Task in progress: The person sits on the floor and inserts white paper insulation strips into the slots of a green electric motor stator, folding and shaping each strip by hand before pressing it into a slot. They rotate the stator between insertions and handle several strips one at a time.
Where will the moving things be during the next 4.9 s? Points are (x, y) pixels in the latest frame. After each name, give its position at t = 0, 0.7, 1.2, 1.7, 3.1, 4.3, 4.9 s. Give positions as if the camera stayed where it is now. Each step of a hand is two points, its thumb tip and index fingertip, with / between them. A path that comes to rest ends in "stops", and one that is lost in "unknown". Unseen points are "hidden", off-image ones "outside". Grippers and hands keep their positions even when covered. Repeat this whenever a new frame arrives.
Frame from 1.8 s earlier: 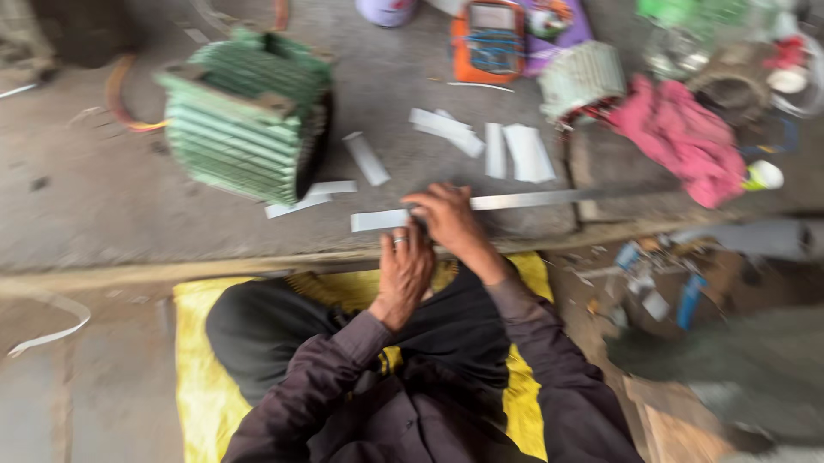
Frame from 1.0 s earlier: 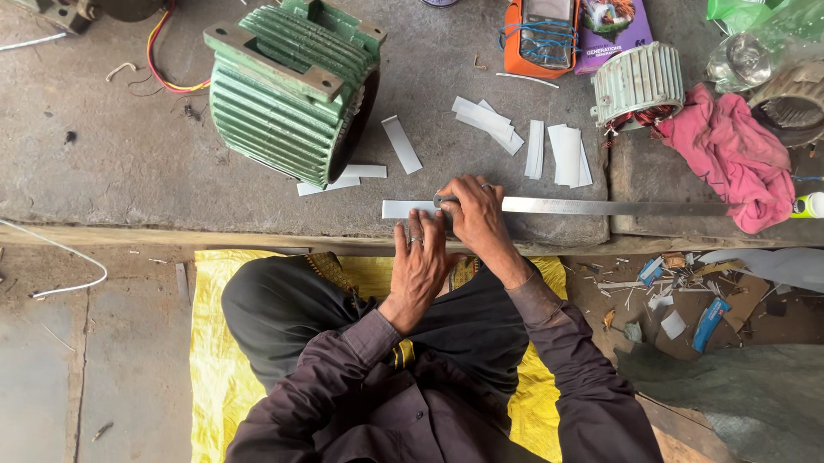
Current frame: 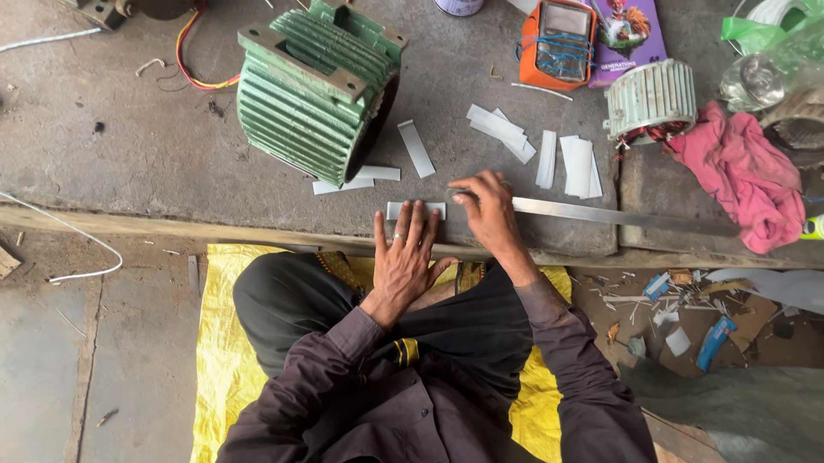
long steel ruler: (597, 213) (597, 209) (595, 209) (591, 214) (594, 209) (596, 195) (596, 195)
white paper insulation strip: (416, 211) (416, 199) (414, 195) (415, 196) (416, 194) (425, 228) (457, 258)
left hand: (457, 261)/(435, 210) (472, 250)/(443, 198) (473, 245)/(439, 192) (468, 248)/(442, 200) (455, 241)/(429, 197) (392, 234)/(383, 212) (447, 261)/(439, 235)
right hand: (454, 196)/(452, 186) (457, 189)/(454, 181) (447, 185)/(446, 176) (446, 182)/(444, 174) (446, 200)/(443, 191) (440, 240)/(448, 238) (464, 274)/(472, 271)

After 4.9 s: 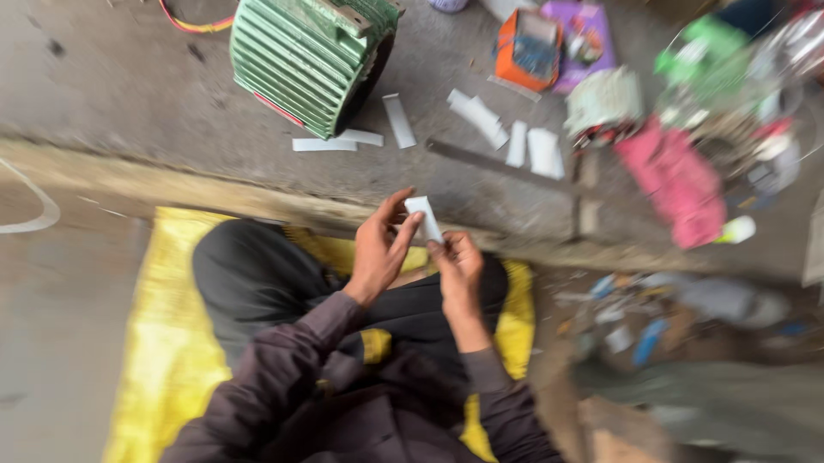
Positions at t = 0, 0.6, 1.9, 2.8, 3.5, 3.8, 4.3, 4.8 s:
long steel ruler: (543, 181) (543, 181) (543, 181) (543, 181) (546, 196) (543, 198) (540, 201) (548, 198)
white paper insulation strip: (425, 221) (381, 231) (415, 255) (391, 170) stops
left hand: (416, 219)/(410, 195) (365, 226)/(366, 212) (403, 259)/(406, 246) (400, 159)/(410, 157) (415, 217)/(402, 170) (417, 222)/(405, 173) (417, 224)/(405, 176) (426, 212)/(411, 161)
right hand: (430, 239)/(437, 238) (369, 253)/(384, 233) (415, 254)/(419, 251) (428, 168)/(436, 150) (407, 163)/(409, 153) (405, 169)/(409, 157) (404, 167)/(407, 157) (403, 149)/(409, 138)

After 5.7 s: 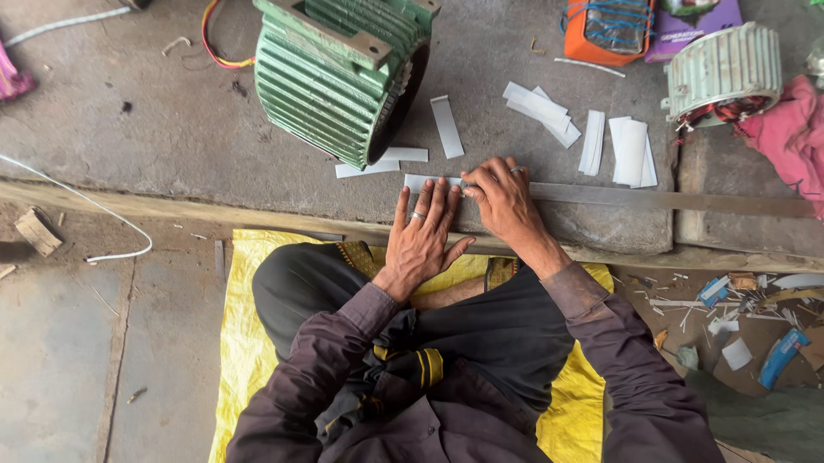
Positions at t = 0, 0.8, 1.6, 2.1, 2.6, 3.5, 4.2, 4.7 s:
long steel ruler: (639, 199) (643, 206) (665, 208) stops
white paper insulation strip: (434, 184) (436, 179) (436, 185) (441, 97) stops
white paper insulation strip: (447, 127) (447, 127) (447, 127) (451, 123) (459, 162) (472, 202) (475, 223) (468, 217)
left hand: (473, 241)/(454, 186) (480, 237)/(457, 177) (469, 195)/(474, 177) (466, 151)/(461, 135) (454, 179)/(458, 167) (476, 212)/(474, 202) (466, 227)/(467, 221) (459, 207)/(459, 202)
right hand: (466, 189)/(467, 179) (465, 183)/(470, 177) (482, 169)/(488, 165) (479, 169)/(488, 169) (478, 186)/(492, 158) (480, 207)/(490, 196) (482, 220)/(489, 216) (486, 215)/(491, 204)

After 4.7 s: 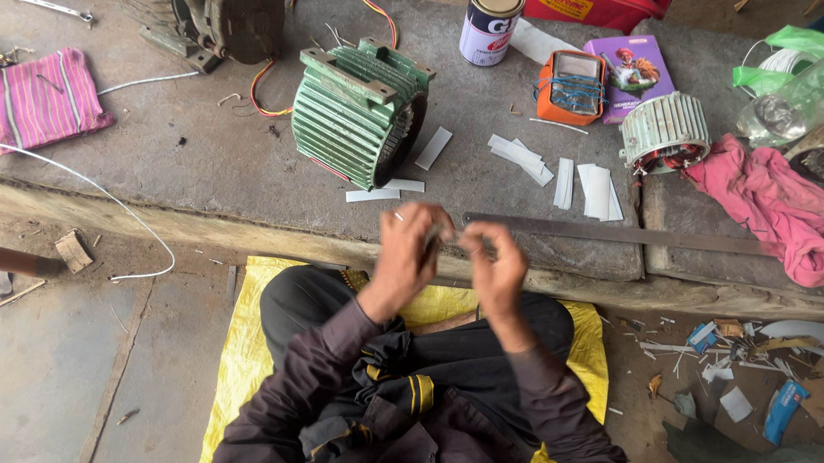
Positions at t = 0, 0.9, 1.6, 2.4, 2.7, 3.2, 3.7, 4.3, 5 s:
white paper insulation strip: (453, 237) (429, 206) (430, 208) (434, 211) (434, 211) (434, 214) (433, 207) stops
left hand: (445, 226)/(445, 223) (460, 223)/(455, 201) (460, 247)/(457, 207) (461, 250)/(457, 211) (461, 250)/(451, 210) (458, 254)/(447, 214) (461, 247)/(449, 204) (465, 239)/(450, 193) (465, 239)/(449, 194)
right hand: (469, 236)/(473, 227) (468, 261)/(471, 237) (460, 205)/(460, 194) (465, 195)/(466, 189) (458, 203)/(459, 195) (461, 217)/(461, 207) (459, 215)/(458, 203) (449, 201)/(450, 192) (445, 203)/(450, 186)

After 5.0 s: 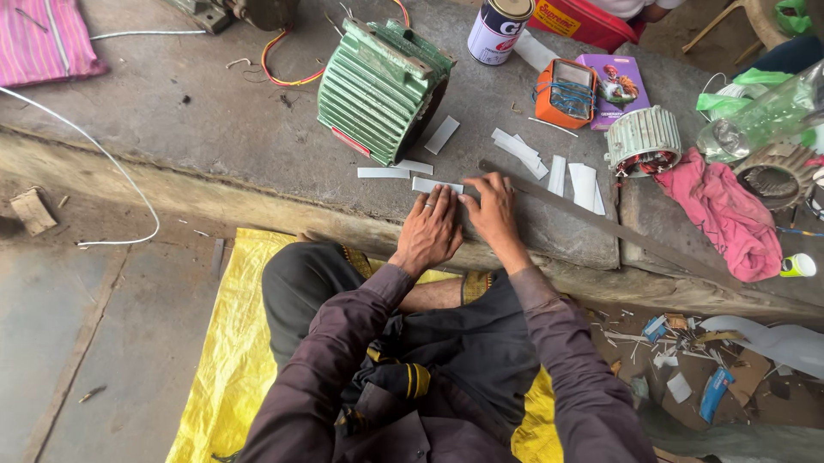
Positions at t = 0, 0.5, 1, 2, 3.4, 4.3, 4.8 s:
long steel ruler: (608, 225) (608, 225) (608, 225) (614, 230) (588, 226) (590, 228) (591, 232)
white paper insulation strip: (438, 186) (455, 223) (465, 243) (440, 198) (431, 202) stops
left hand: (470, 221)/(457, 178) (446, 222)/(443, 207) (456, 255)/(461, 242) (453, 189)/(453, 181) (461, 249)/(452, 207) (449, 249)/(446, 207) (450, 248)/(447, 205)
right hand: (452, 186)/(458, 171) (470, 240)/(473, 233) (470, 248)/(474, 243) (467, 181)/(477, 168) (459, 196)/(457, 186) (459, 206)/(459, 198) (459, 208)/(457, 202)

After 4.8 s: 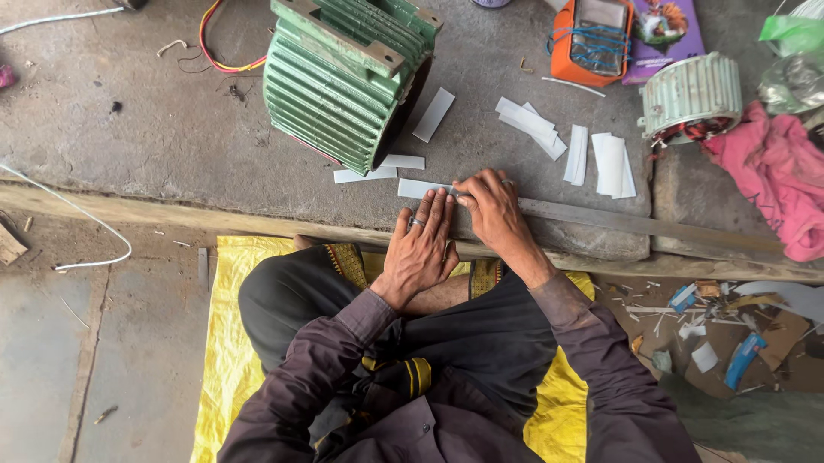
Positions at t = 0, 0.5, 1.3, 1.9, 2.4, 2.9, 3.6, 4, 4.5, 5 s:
white paper insulation strip: (426, 190) (427, 187) (428, 189) (459, 128) (392, 159) (384, 181) (450, 148) stops
white paper insulation strip: (402, 162) (402, 162) (402, 162) (402, 162) (402, 162) (402, 162) (387, 173) (413, 208) (410, 242) (432, 288)
left hand: (452, 244)/(446, 194) (456, 237)/(454, 186) (465, 234)/(457, 186) (388, 238)/(389, 217) (387, 243)/(391, 224) (375, 234)/(375, 214) (378, 229)/(379, 209) (394, 206)/(384, 183) (392, 239)/(394, 212) (416, 277)/(421, 251)
right hand: (461, 196)/(458, 188) (459, 181)/(462, 171) (445, 180)/(453, 161) (476, 128)/(499, 102) (397, 159)/(398, 134) (397, 183)/(399, 157) (400, 172)/(408, 158) (437, 202)/(438, 195) (440, 235)/(441, 228) (451, 312)/(452, 262)

